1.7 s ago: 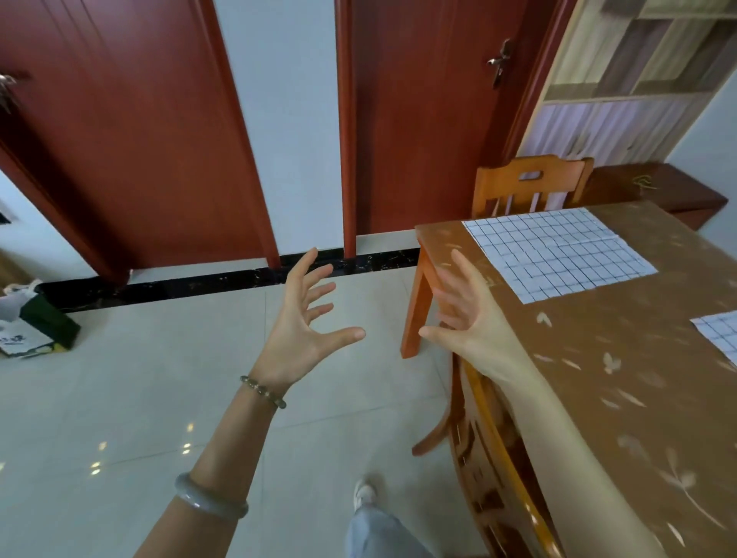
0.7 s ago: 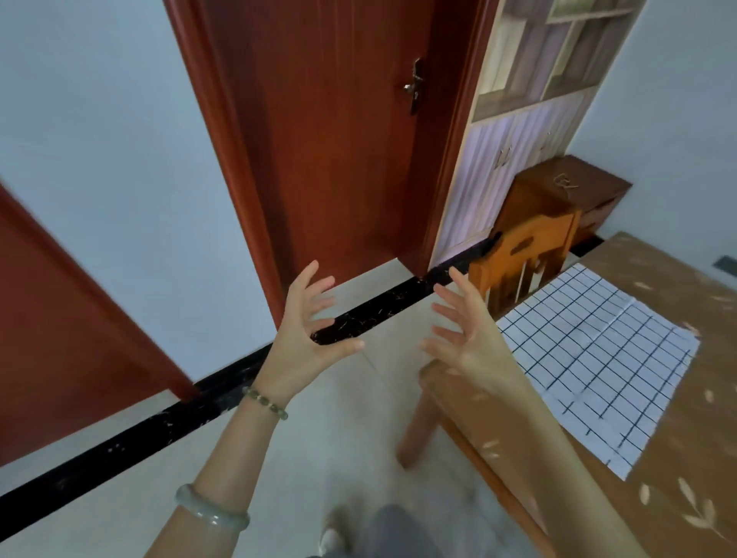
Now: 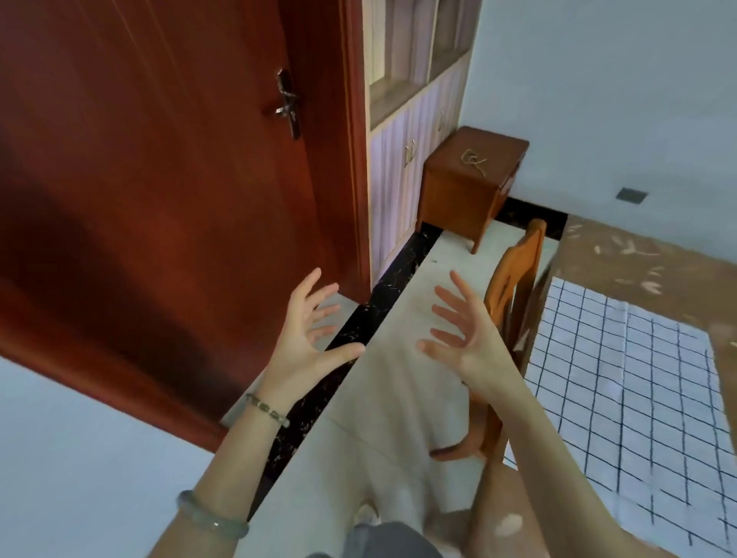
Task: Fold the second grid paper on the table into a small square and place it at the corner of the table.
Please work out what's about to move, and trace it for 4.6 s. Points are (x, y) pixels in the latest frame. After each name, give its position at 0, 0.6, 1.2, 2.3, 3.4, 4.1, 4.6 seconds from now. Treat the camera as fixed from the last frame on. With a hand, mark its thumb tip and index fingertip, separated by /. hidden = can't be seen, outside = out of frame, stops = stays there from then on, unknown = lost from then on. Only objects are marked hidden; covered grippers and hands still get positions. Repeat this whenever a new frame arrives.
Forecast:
white grid paper: (623, 403) (623, 403) (623, 403) (623, 403) (626, 376) (641, 367) (654, 409)
left hand: (364, 345)/(321, 269) (424, 218)/(426, 167) (500, 216)/(543, 173) (631, 311)/(682, 304) (668, 296)/(652, 292) (714, 302)/(713, 299) (686, 404)/(708, 413)
right hand: (412, 342)/(448, 268) (460, 241)/(511, 203) (519, 240)/(593, 226) (631, 353)/(712, 379) (584, 362)/(655, 394) (597, 356)/(631, 384) (736, 423)/(702, 428)

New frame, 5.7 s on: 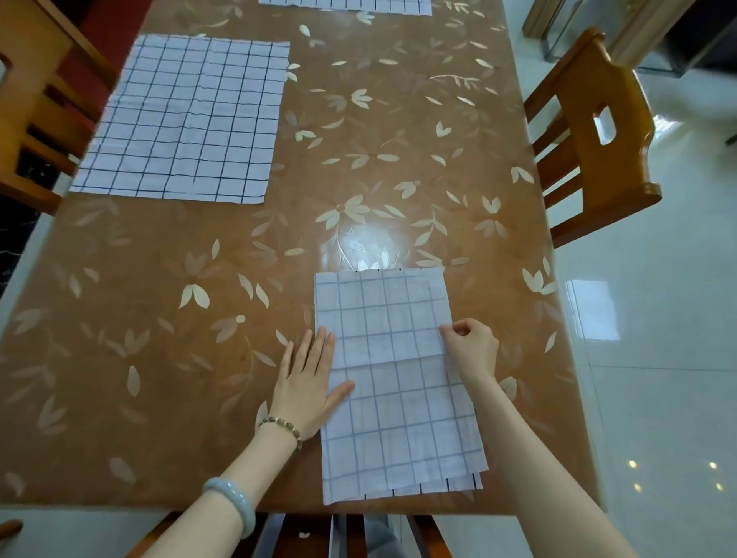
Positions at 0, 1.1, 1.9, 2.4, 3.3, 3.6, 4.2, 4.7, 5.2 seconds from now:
left hand: (349, 377)/(324, 340) (341, 370)/(320, 327) (342, 371)/(318, 328) (351, 319)/(333, 287) (352, 422)/(344, 378) (354, 424)/(334, 378) (326, 423)/(308, 405) (329, 430)/(311, 427) (331, 440)/(310, 433)
right hand: (444, 323)/(446, 334) (439, 339)/(454, 318) (359, 315)/(361, 291) (386, 317)/(392, 288) (367, 409)/(371, 375) (422, 408)/(438, 371) (375, 442)/(381, 404) (373, 444)/(380, 404) (372, 449)/(379, 403)

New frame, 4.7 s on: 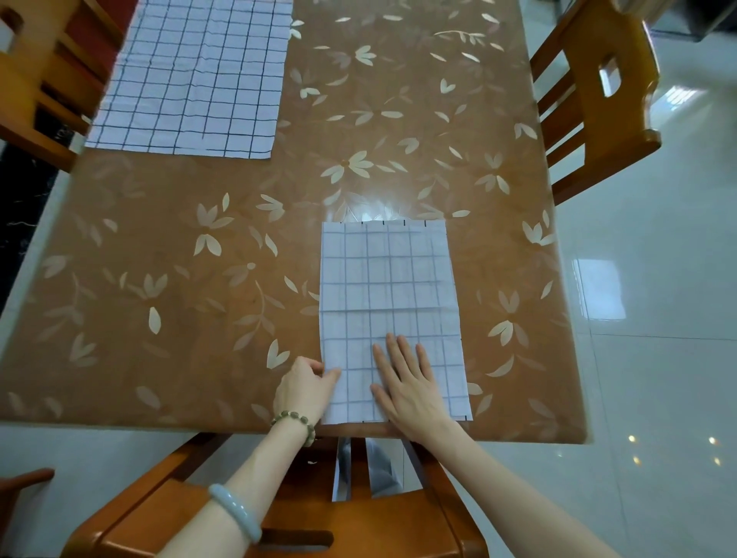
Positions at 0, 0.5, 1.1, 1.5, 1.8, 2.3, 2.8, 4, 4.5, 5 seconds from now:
white grid paper: (390, 315) (391, 316) (377, 322) (375, 322) (378, 321) (377, 323) (375, 313) (371, 354) stops
left hand: (335, 364)/(319, 364) (337, 372)/(317, 367) (343, 378)/(332, 345) (348, 388)/(333, 347) (342, 285)/(316, 253) (335, 231)/(322, 226) (334, 224)/(332, 217) (302, 368)/(303, 358) (300, 375)/(304, 366) (302, 375)/(307, 363)
right hand: (376, 378)/(383, 345) (375, 384)/(382, 344) (349, 373)/(358, 343) (412, 380)/(422, 344) (448, 277)/(441, 268) (433, 254)/(439, 238) (441, 241)/(448, 228) (431, 380)/(423, 376) (429, 386)/(417, 385) (426, 388)/(417, 384)

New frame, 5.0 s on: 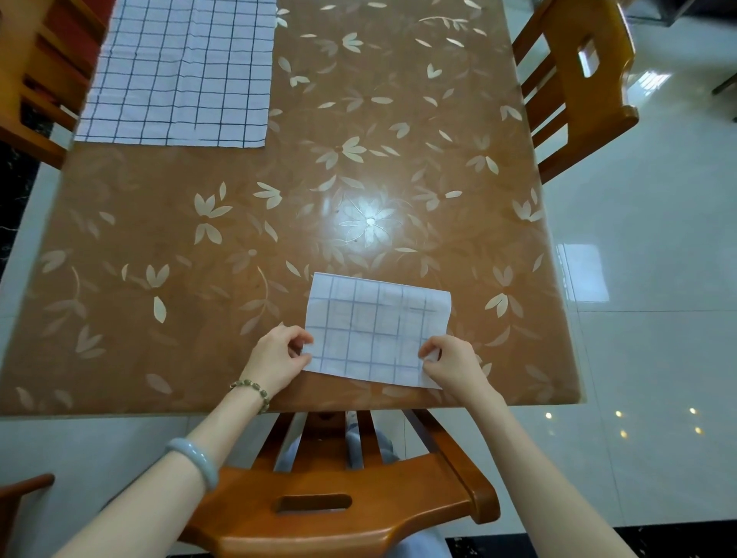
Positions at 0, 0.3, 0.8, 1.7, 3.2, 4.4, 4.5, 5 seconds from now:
white grid paper: (377, 330) (378, 331) (376, 330) (376, 330) (375, 331) (356, 283) (358, 296) (350, 305)
left hand: (310, 355)/(314, 343) (334, 343)/(335, 331) (380, 342)/(373, 302) (370, 319)/(359, 292) (345, 301)/(329, 269) (306, 290)/(325, 297) (331, 311)/(332, 307) (317, 306)/(313, 290)
right hand: (429, 361)/(421, 357) (427, 361)/(420, 356) (426, 360)/(421, 355) (385, 297)/(383, 278) (420, 310)/(434, 276) (393, 267)/(393, 270) (392, 277)/(393, 279) (391, 304)/(389, 291)

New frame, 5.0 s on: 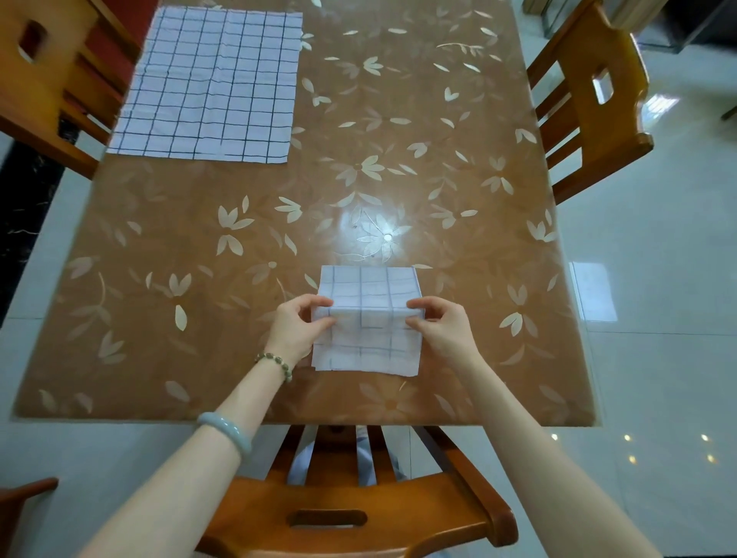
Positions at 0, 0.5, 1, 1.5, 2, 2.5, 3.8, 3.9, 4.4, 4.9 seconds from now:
white grid paper: (367, 320) (366, 337) (366, 345) (366, 345) (367, 347) (368, 349) (364, 347) (362, 347) (367, 347) (368, 351)
left hand: (335, 319)/(332, 303) (334, 301)/(326, 298) (356, 345)/(356, 312) (374, 377)/(370, 335) (372, 379)/(367, 346) (374, 352)/(372, 329) (352, 343)/(338, 310) (335, 332)/(315, 300) (369, 346)/(365, 310) (376, 345)/(374, 331)
right hand: (408, 320)/(407, 307) (413, 307)/(418, 307) (386, 337)/(385, 313) (419, 351)/(421, 360) (417, 375)/(414, 379) (417, 355)/(419, 353) (376, 342)/(387, 313) (377, 343)/(388, 313) (394, 344)/(418, 312) (409, 343)/(428, 310)

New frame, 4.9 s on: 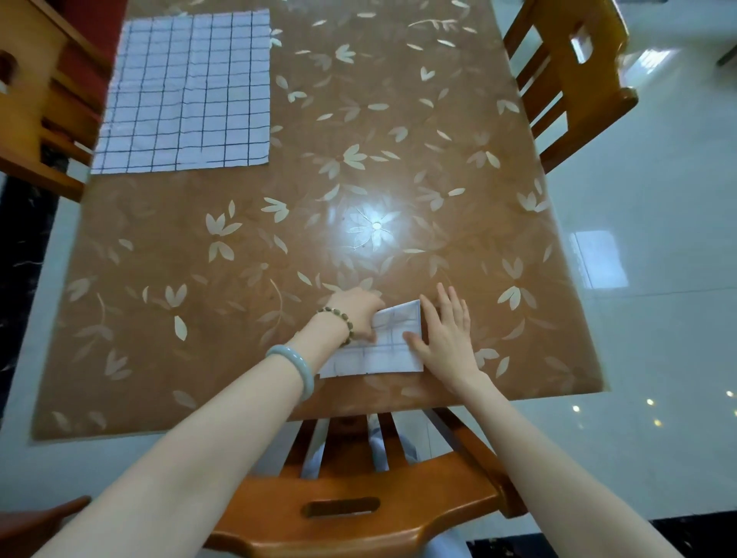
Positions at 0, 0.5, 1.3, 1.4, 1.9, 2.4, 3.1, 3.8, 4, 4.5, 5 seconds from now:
white grid paper: (368, 341) (385, 330) (619, 344) (671, 350) outside outside outside outside outside outside outside
left hand: (375, 334)/(372, 320) (356, 333)/(352, 318) (567, 329)/(560, 327) (619, 334)/(611, 336) outside outside outside outside outside outside outside
right hand: (408, 328)/(424, 294) (434, 329)/(434, 333) (677, 373)/(674, 374) (729, 378)/(732, 381) outside outside outside outside outside outside outside

